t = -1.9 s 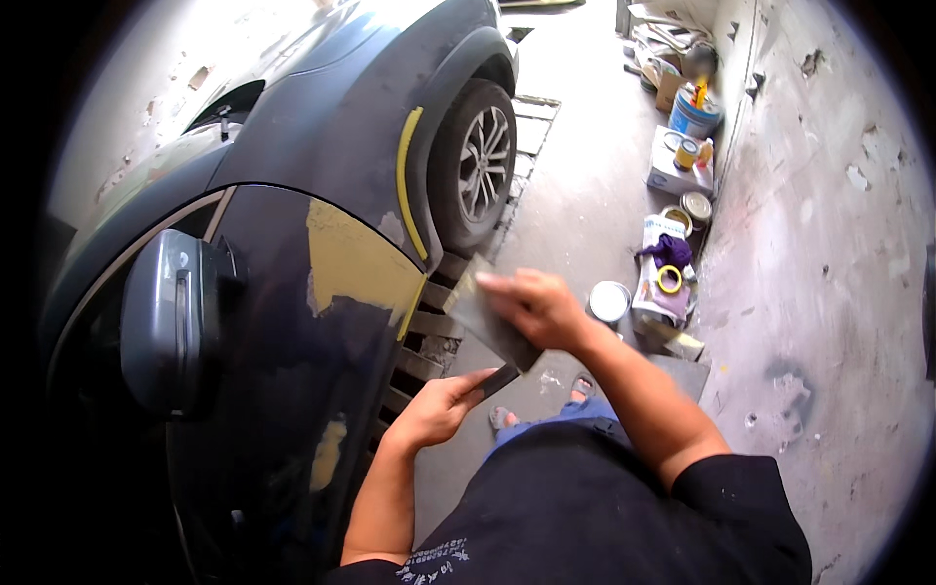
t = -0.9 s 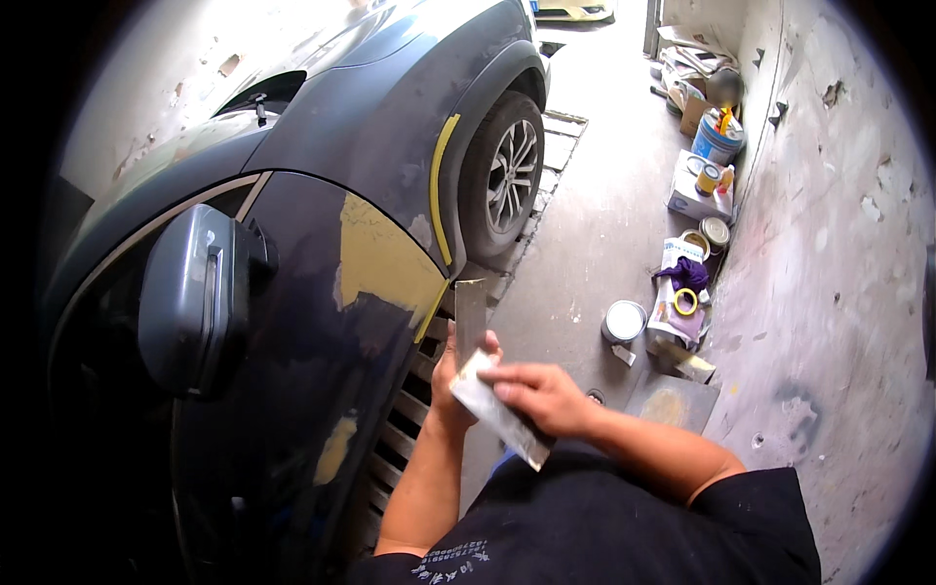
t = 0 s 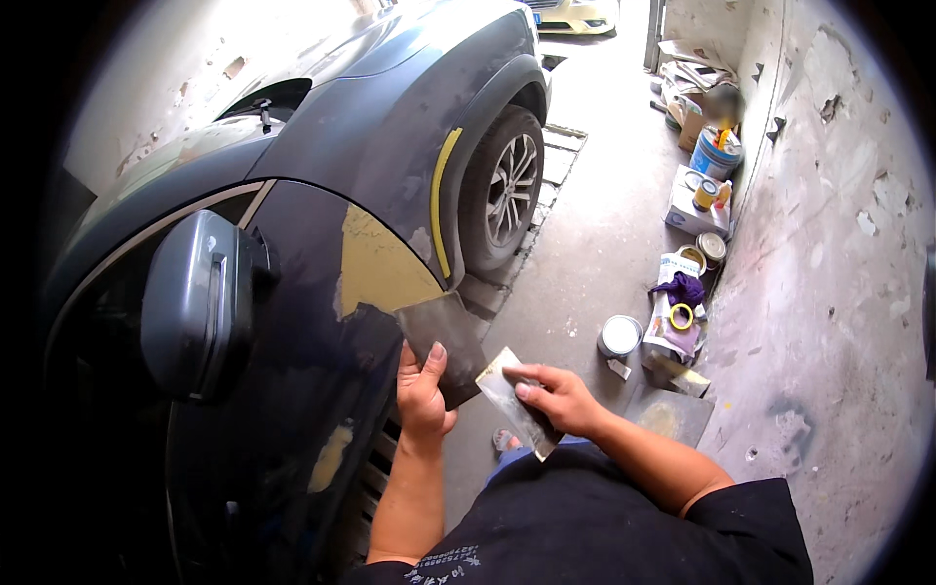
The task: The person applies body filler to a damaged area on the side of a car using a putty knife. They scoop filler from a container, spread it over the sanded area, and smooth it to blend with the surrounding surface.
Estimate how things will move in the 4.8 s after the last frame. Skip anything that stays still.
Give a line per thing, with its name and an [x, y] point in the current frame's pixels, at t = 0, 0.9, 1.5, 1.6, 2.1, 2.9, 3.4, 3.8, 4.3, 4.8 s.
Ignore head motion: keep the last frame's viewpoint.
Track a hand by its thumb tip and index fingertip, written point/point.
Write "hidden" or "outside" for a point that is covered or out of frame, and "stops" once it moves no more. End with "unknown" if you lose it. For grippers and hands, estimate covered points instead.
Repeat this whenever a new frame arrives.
dark rectangular steel putty scraper: [443, 348] [463, 354] [470, 384] [468, 387] [460, 394] [468, 375] [464, 388] [457, 397] [478, 414] [438, 371]
shiny filler-stained steel putty scraper: [521, 402] [543, 393] [529, 376] [530, 376] [520, 385] [495, 393] [499, 379] [497, 396] [523, 366] [505, 399]
left hand: [438, 346]/[435, 320] [447, 351]/[448, 326] [448, 369]/[470, 338] [449, 368]/[479, 340] [426, 377]/[470, 354] [456, 388]/[457, 354] [451, 370]/[467, 341] [435, 364]/[462, 342] [453, 398]/[499, 402] [403, 350]/[449, 333]
right hand: [519, 391]/[505, 373] [540, 371]/[505, 356] [534, 370]/[514, 351] [535, 369]/[512, 354] [527, 379]/[506, 359] [495, 371]/[475, 355] [503, 356]/[484, 343] [504, 379]/[490, 360] [509, 349]/[478, 341] [507, 389]/[490, 367]

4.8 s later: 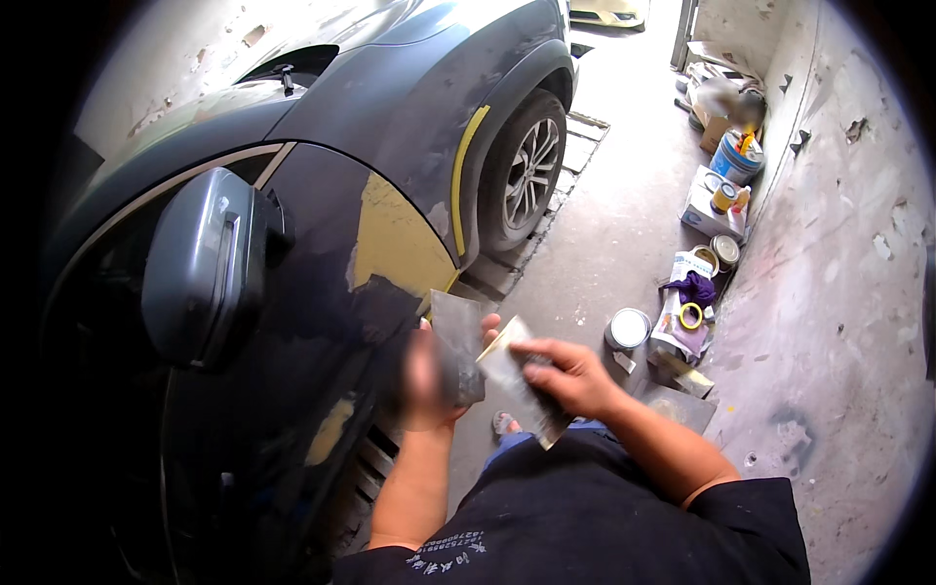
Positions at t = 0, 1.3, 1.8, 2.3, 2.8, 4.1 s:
dark rectangular steel putty scraper: [456, 348] [476, 333] [448, 338] [482, 365] [465, 345] [470, 397]
shiny filler-stained steel putty scraper: [525, 382] [532, 345] [510, 409] [524, 339] [500, 431] [532, 379]
left hand: [421, 324]/[470, 310] [464, 327]/[443, 297] [425, 330]/[434, 293] [461, 344]/[482, 315] [429, 329]/[476, 315] [436, 348]/[493, 346]
right hand: [529, 372]/[512, 348] [535, 327]/[521, 307] [512, 394]/[495, 372] [531, 321]/[517, 305] [496, 417]/[478, 402] [532, 375]/[506, 360]

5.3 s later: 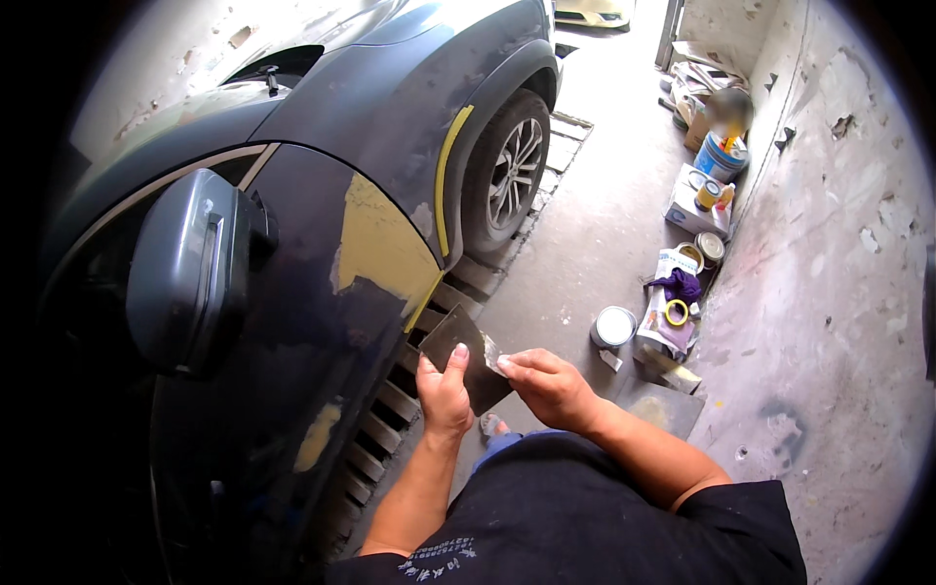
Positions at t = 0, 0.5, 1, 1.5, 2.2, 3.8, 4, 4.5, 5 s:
dark rectangular steel putty scraper: [468, 358] [465, 357] [471, 347] [477, 363] [484, 367] [470, 363] [469, 357] [467, 345] [500, 350]
shiny filler-stained steel putty scraper: [497, 363] [534, 411] [530, 361] [539, 336] [529, 344] [531, 341] [526, 352] [523, 359] [534, 384]
left hand: [463, 346]/[457, 330] [463, 339]/[468, 321] [469, 334]/[461, 323] [471, 346]/[470, 337] [469, 349]/[462, 340] [470, 347]/[460, 323] [473, 343]/[467, 325] [467, 332]/[462, 315] [500, 344]/[492, 337]
right hand: [517, 381]/[503, 366] [528, 391]/[521, 386] [526, 346]/[543, 341] [541, 342]/[541, 318] [527, 357]/[517, 335] [513, 371]/[502, 341] [510, 384]/[498, 347] [515, 385]/[504, 331] [536, 383]/[523, 366]

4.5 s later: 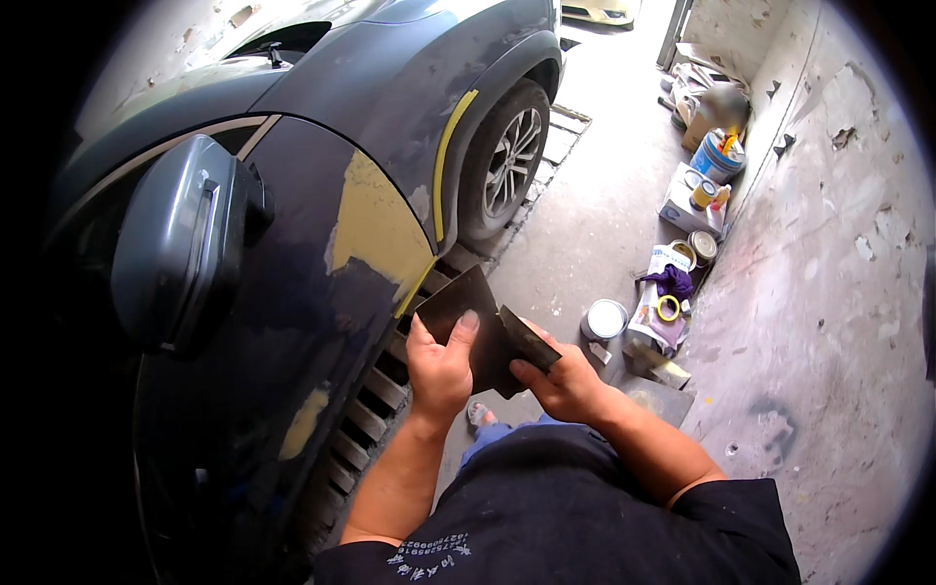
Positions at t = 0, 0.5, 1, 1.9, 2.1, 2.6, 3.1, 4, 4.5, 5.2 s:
dark rectangular steel putty scraper: [471, 328] [505, 333] [500, 321] [502, 346] [478, 335] [467, 355] [490, 374] [472, 404] [481, 399] [477, 412]
shiny filler-stained steel putty scraper: [526, 344] [538, 370] [550, 374] [546, 359] [563, 351] [564, 328] [554, 366] [542, 398] [538, 388] [545, 370]
left hand: [472, 314]/[467, 296] [506, 328]/[496, 321] [508, 315]/[498, 312] [492, 327]/[496, 313] [474, 325]/[475, 315] [454, 328]/[467, 330] [480, 330]/[480, 340] [509, 370]/[508, 372] [504, 350]/[504, 355] [501, 367]/[505, 370]
right hand: [518, 371]/[509, 314] [540, 369]/[527, 351] [543, 360]/[533, 342] [543, 350]/[535, 356] [560, 344]/[562, 353] [560, 318]/[573, 319] [542, 361]/[562, 355] [531, 387]/[540, 380] [532, 374]/[541, 369] [542, 352]/[551, 353]

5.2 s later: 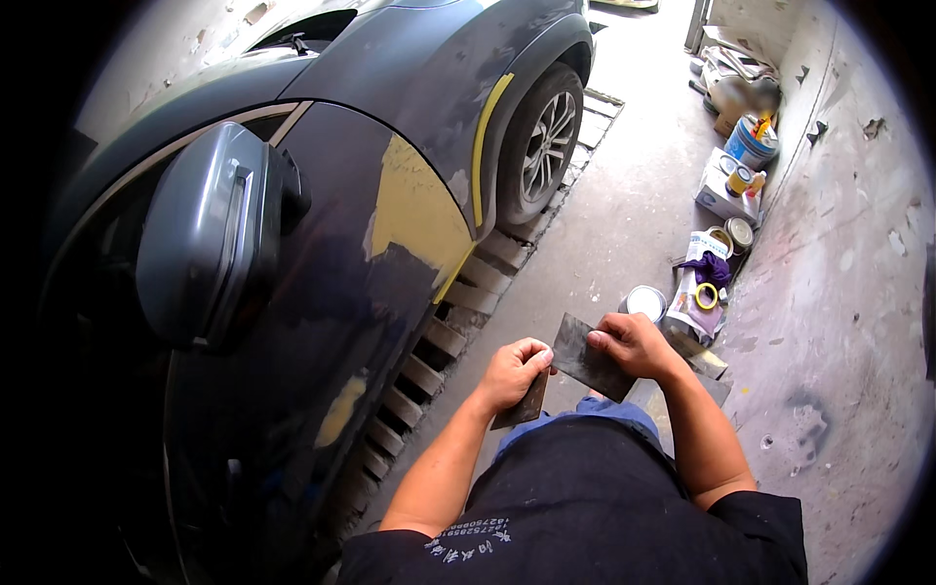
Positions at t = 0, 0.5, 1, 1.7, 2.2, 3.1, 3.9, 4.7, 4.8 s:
dark rectangular steel putty scraper: [524, 399] [508, 380] [532, 342] [535, 338] [517, 304] [565, 319] [538, 322] [551, 365] [552, 369]
shiny filler-stained steel putty scraper: [594, 357] [588, 329] [574, 325] [576, 329] [579, 328] [599, 370] [618, 324] [560, 290] [550, 295]
left hand: [550, 354]/[553, 357] [498, 319]/[511, 338] [526, 327]/[522, 315] [528, 320]/[518, 306] [520, 290]/[511, 272] [566, 309]/[554, 302] [535, 302]/[536, 286] [556, 341]/[557, 335] [556, 341]/[557, 338]
right hand: [592, 338]/[600, 339] [598, 326]/[601, 312] [568, 341]/[562, 308] [568, 346]/[564, 304] [575, 350]/[564, 296] [591, 344]/[563, 318] [614, 315]/[617, 328] [564, 325]/[569, 311] [555, 322]/[560, 313]

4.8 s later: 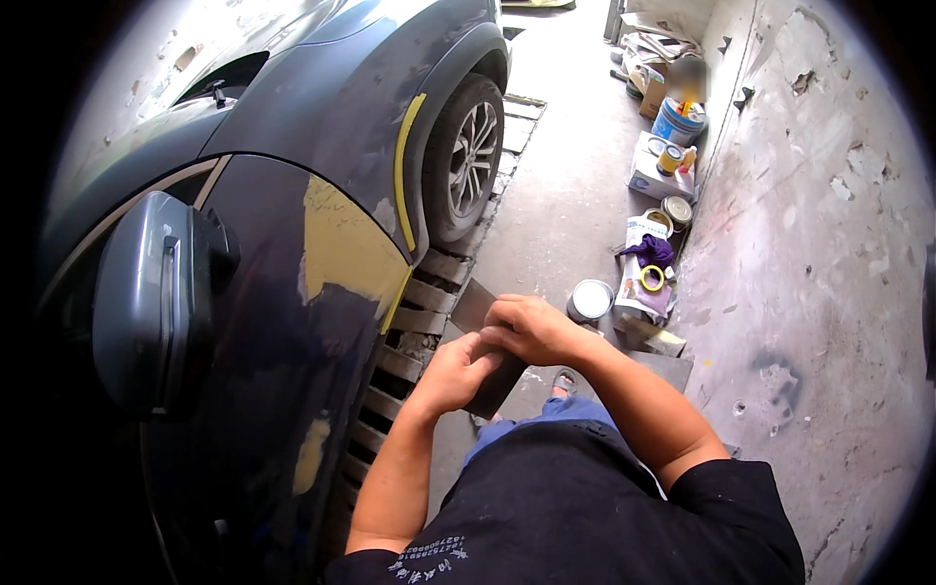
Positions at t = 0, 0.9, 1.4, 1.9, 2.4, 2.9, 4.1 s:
dark rectangular steel putty scraper: [496, 383] [444, 359] [483, 405] [460, 329] [544, 291] [552, 270] [554, 297]
shiny filler-stained steel putty scraper: [480, 312] [509, 375] [500, 358] [502, 340] [572, 345] [597, 285] [577, 307]
left hand: [494, 356]/[496, 352] [413, 338]/[455, 328] [463, 406]/[482, 401] [460, 325]/[462, 311] [544, 291]/[541, 283] [546, 266]/[552, 259] [557, 275]/[565, 299]
right hand: [489, 337]/[493, 327] [507, 370]/[493, 344] [500, 351]/[490, 321] [521, 369]/[507, 345] [562, 331]/[562, 332] [600, 282]/[603, 291] [579, 301]/[579, 296]

